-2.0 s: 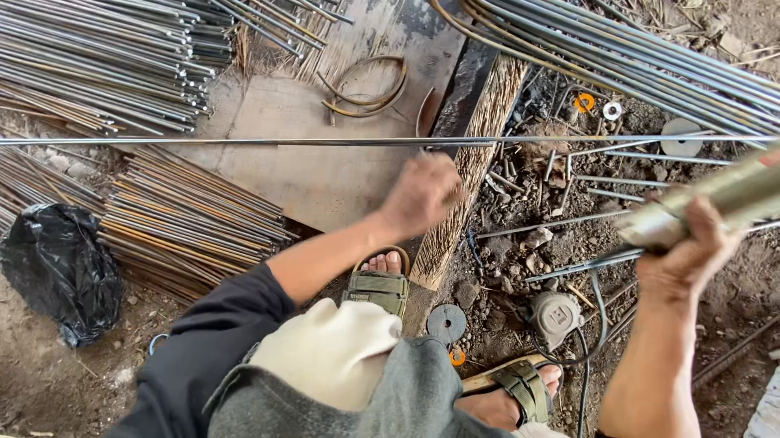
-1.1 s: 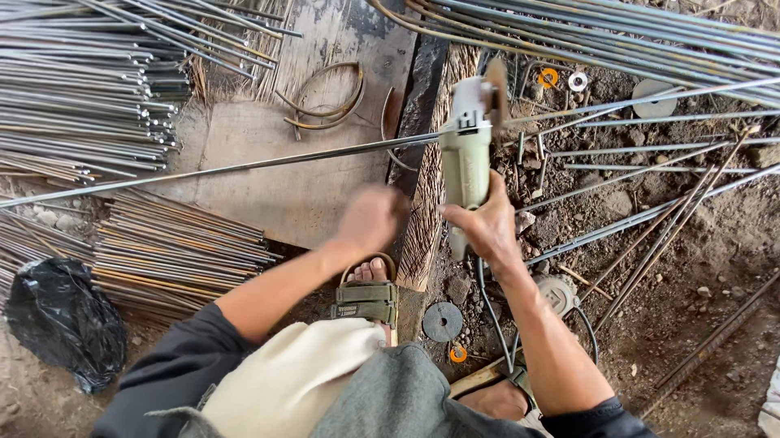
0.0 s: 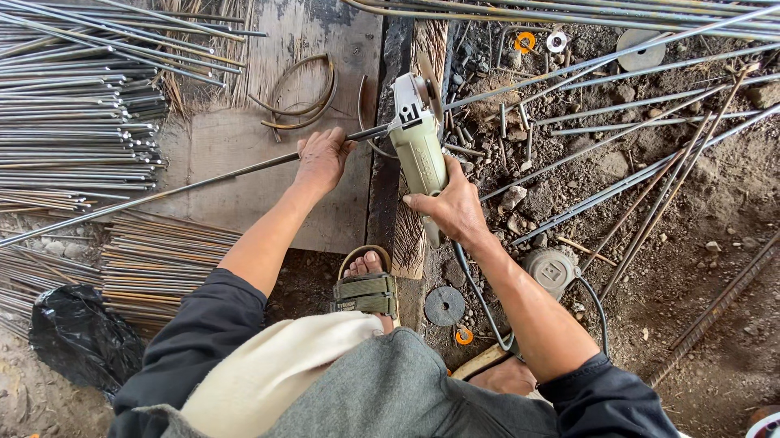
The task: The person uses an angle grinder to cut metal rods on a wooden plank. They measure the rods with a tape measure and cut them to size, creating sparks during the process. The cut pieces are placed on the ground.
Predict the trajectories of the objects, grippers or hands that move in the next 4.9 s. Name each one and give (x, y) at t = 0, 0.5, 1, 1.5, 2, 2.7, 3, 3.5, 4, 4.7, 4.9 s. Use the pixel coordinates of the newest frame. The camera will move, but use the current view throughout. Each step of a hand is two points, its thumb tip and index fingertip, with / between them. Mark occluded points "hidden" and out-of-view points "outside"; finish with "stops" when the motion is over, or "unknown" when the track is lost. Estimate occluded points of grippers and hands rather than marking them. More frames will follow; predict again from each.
long steel stock rod: (597, 61) (605, 59) (603, 59) (617, 55) (622, 54) (617, 54) (614, 54) (612, 54) stops

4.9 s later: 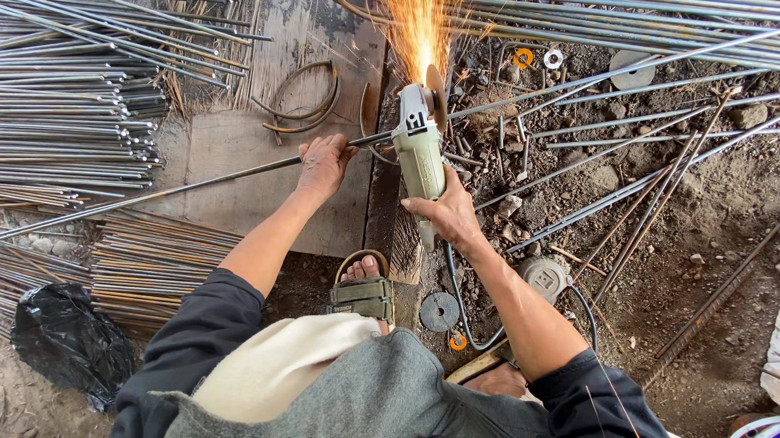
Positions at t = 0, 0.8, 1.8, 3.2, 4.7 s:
pale green angle grinder: (419, 155) (419, 150) (418, 154) (728, 140) hidden
thin steel guide rod: (222, 179) (223, 179) (220, 178) (281, 161) (169, 244)
long steel stock rod: (603, 75) (603, 76) (612, 68) (618, 56) (618, 56)
cut steel rod piece: hidden hidden hidden (288, 154) (186, 237)
left hand: (358, 148)/(345, 153) (357, 149)/(345, 153) (357, 148)/(345, 152) (400, 240)/(400, 242) (297, 203)/(303, 204)
right hand: (400, 201)/(439, 165) (394, 199)/(434, 161) (399, 199)/(439, 161) (639, 170)/(702, 171) (467, 154)/(481, 161)

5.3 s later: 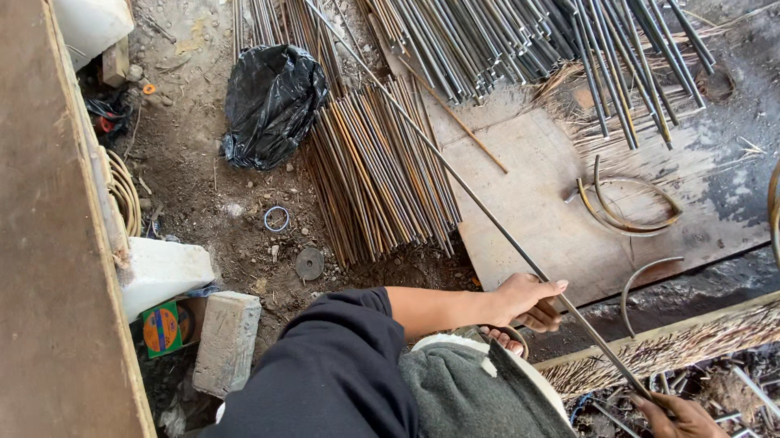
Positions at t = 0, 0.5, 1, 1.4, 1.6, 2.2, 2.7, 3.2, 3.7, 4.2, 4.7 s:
thin steel guide rod: (469, 195) (459, 175) (504, 173) (504, 173) (504, 173) (512, 195) (513, 191) (567, 279) outside outside (726, 429)
cut steel rod piece: (463, 186) (448, 165) (521, 196) (557, 111) (612, 66) (594, 48) (606, 13) hidden hidden hidden hidden
left hand: (567, 287)/(555, 303) (520, 241)/(523, 251) (550, 208)/(555, 223) (572, 128)/(575, 137) (644, 142)/(647, 175) (614, 74)/(614, 91) (621, 11)/(610, 28) (491, 237)/(500, 233) outside outside/(756, 397) (568, 198)/(607, 157)

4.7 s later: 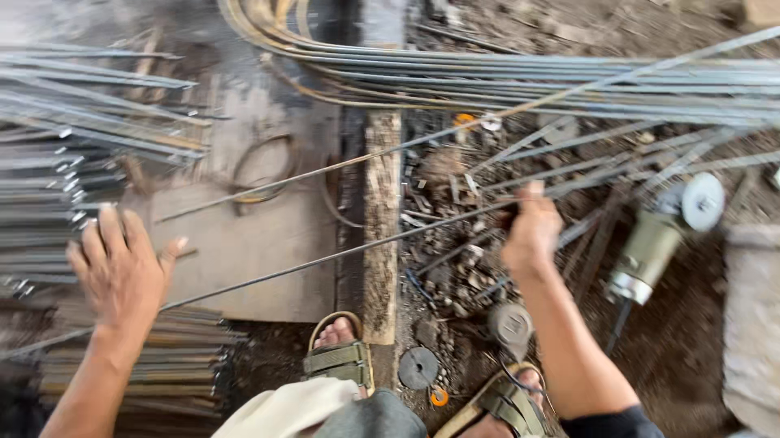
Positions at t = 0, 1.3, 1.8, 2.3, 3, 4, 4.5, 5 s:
thin steel guide rod: (390, 238) (398, 228) (364, 226) (348, 234) (341, 240) (445, 217) (429, 204) (310, 227)
long steel stock rod: (487, 119) (383, 156) (392, 194) (389, 205) (386, 207) (568, 151) (558, 152) (512, 142)
left hand: (187, 247)/(142, 214) (327, 181)/(318, 198) (299, 246)/(287, 258) (289, 262)/(284, 266) (288, 255)/(284, 264) (419, 244)/(388, 228) (352, 238)/(341, 253) unknown
right hand: (534, 180)/(517, 192) (530, 155)/(533, 151) (566, 132)/(564, 131) (563, 136)/(560, 134) (550, 137)/(552, 142) (399, 227)/(375, 233) (325, 301)/(333, 300) (393, 207)/(412, 186)

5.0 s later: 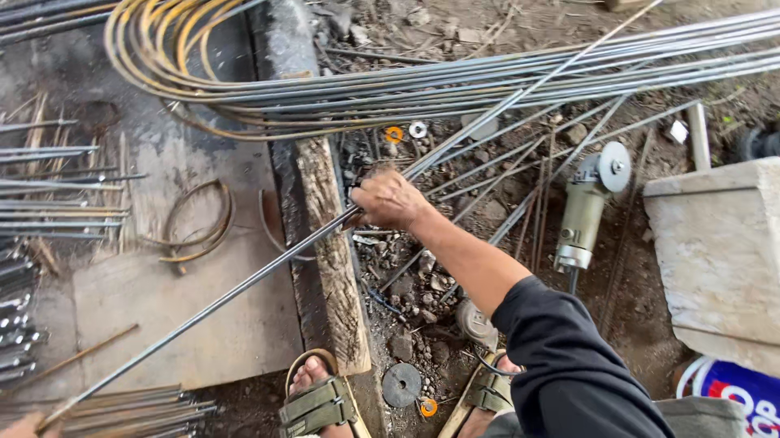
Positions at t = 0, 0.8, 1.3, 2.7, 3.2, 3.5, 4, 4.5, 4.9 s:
pale green angle grinder: (587, 207) (587, 207) (587, 207) (588, 205) (569, 195) (523, 174) (402, 222) (382, 219) (373, 225)
thin steel guide rod: (268, 268) (189, 304) (149, 315) (128, 339) (120, 348) (128, 347) (129, 356) stops
long steel stock rod: (451, 142) (379, 174) (359, 180) (386, 178) (388, 177) (388, 176) (446, 148) stops
right hand: (350, 228)/(365, 203) (262, 256)/(273, 250) (242, 274)/(265, 247) (552, 222)/(607, 235) (547, 218)/(552, 206) (491, 231)/(496, 172) (375, 272)/(400, 234) (352, 276)/(388, 235) (352, 282)/(387, 238)

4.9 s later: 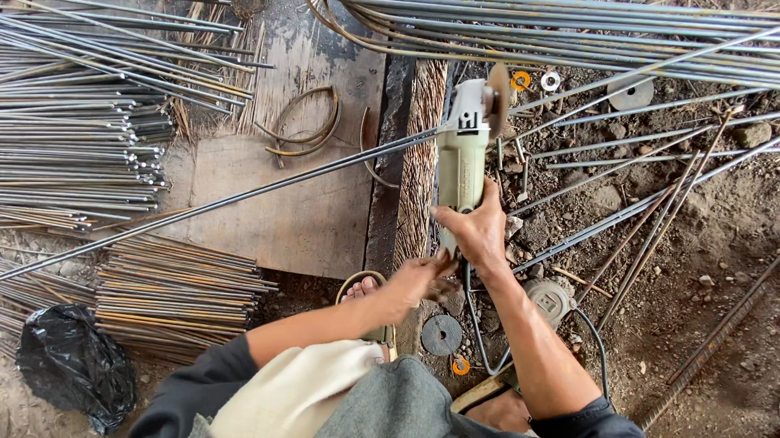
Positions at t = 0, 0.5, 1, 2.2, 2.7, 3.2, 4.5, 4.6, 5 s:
pale green angle grinder: (466, 161) (431, 168) (431, 165) (434, 175) (436, 182) (432, 175) (421, 169) stops
long steel stock rod: (585, 88) (589, 88) (584, 90) (604, 85) (621, 84) (625, 80) (612, 82) stops
left hand: (451, 254)/(455, 270) (367, 167)/(353, 165) (364, 165)/(352, 166) (362, 168)/(352, 166) (356, 171)/(351, 168) (359, 167)/(351, 167) stops
right hand: (428, 210)/(476, 179) (412, 225)/(450, 183) (413, 219)/(448, 181) (417, 225)/(449, 187) (418, 231)/(449, 191) (410, 222)/(445, 184) (406, 218)/(444, 181) stops

